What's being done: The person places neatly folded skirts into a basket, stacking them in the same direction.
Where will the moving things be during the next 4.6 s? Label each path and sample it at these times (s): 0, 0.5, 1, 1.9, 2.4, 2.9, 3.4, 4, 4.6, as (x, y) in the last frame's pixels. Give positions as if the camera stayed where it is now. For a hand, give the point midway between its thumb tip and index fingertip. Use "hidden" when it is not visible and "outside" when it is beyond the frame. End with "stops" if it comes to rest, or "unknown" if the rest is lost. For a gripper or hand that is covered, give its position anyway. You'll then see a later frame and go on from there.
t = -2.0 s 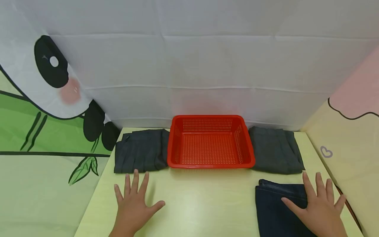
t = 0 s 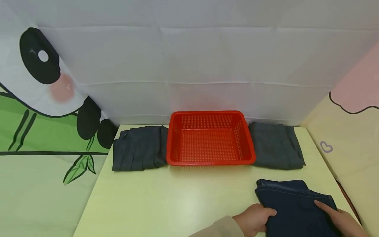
folded blue denim skirt: (297, 212) (292, 213) (286, 212) (256, 209) (232, 208) (218, 206) (211, 205) (212, 204) (215, 188)

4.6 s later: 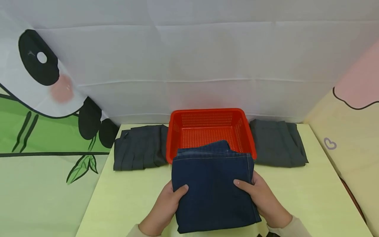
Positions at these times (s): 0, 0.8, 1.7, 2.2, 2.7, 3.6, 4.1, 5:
folded blue denim skirt: (214, 188) (212, 136) (210, 141) stops
left hand: (183, 176) (187, 129) (182, 142) unknown
right hand: (228, 171) (223, 129) (223, 143) (223, 146) (223, 148) (240, 134) (241, 139) (241, 140)

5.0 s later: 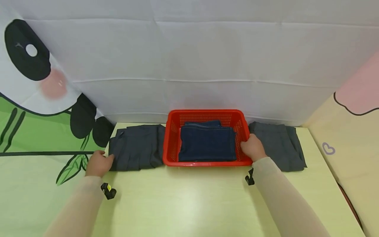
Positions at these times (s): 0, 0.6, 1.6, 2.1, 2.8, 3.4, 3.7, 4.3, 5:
folded grey pleated skirt with button: (137, 148) (136, 148) (137, 148) (137, 148) (137, 162) (140, 174) (142, 181) (154, 193) (178, 205)
left hand: (104, 153) (107, 154) (112, 155) (111, 155) (105, 166) (106, 179) (107, 186) (118, 200) (140, 210)

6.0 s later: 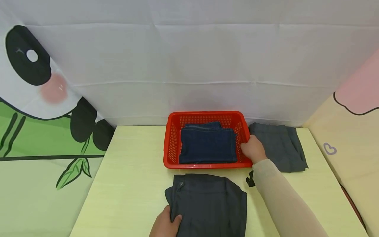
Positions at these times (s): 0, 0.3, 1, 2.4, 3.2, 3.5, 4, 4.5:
folded grey pleated skirt with button: (208, 208) (215, 207) (215, 207) (213, 208) (209, 207) (209, 207) (211, 209) (215, 203)
left hand: (171, 213) (181, 212) (181, 210) (181, 211) (182, 211) (182, 210) (183, 211) (185, 201)
right hand: (239, 143) (240, 142) (237, 142) (237, 199) (217, 203) (218, 201) (221, 203) (229, 192)

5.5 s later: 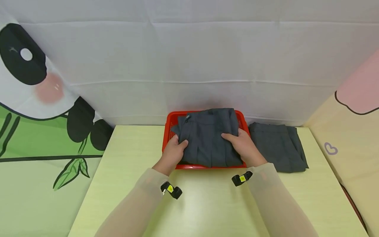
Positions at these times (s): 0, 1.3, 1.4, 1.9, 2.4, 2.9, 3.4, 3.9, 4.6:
left hand: (183, 138) (178, 142) (177, 141) (177, 139) (170, 133) (163, 139) stops
right hand: (217, 130) (222, 140) (222, 140) (224, 139) (228, 135) (240, 133) (267, 136) (291, 145) unknown

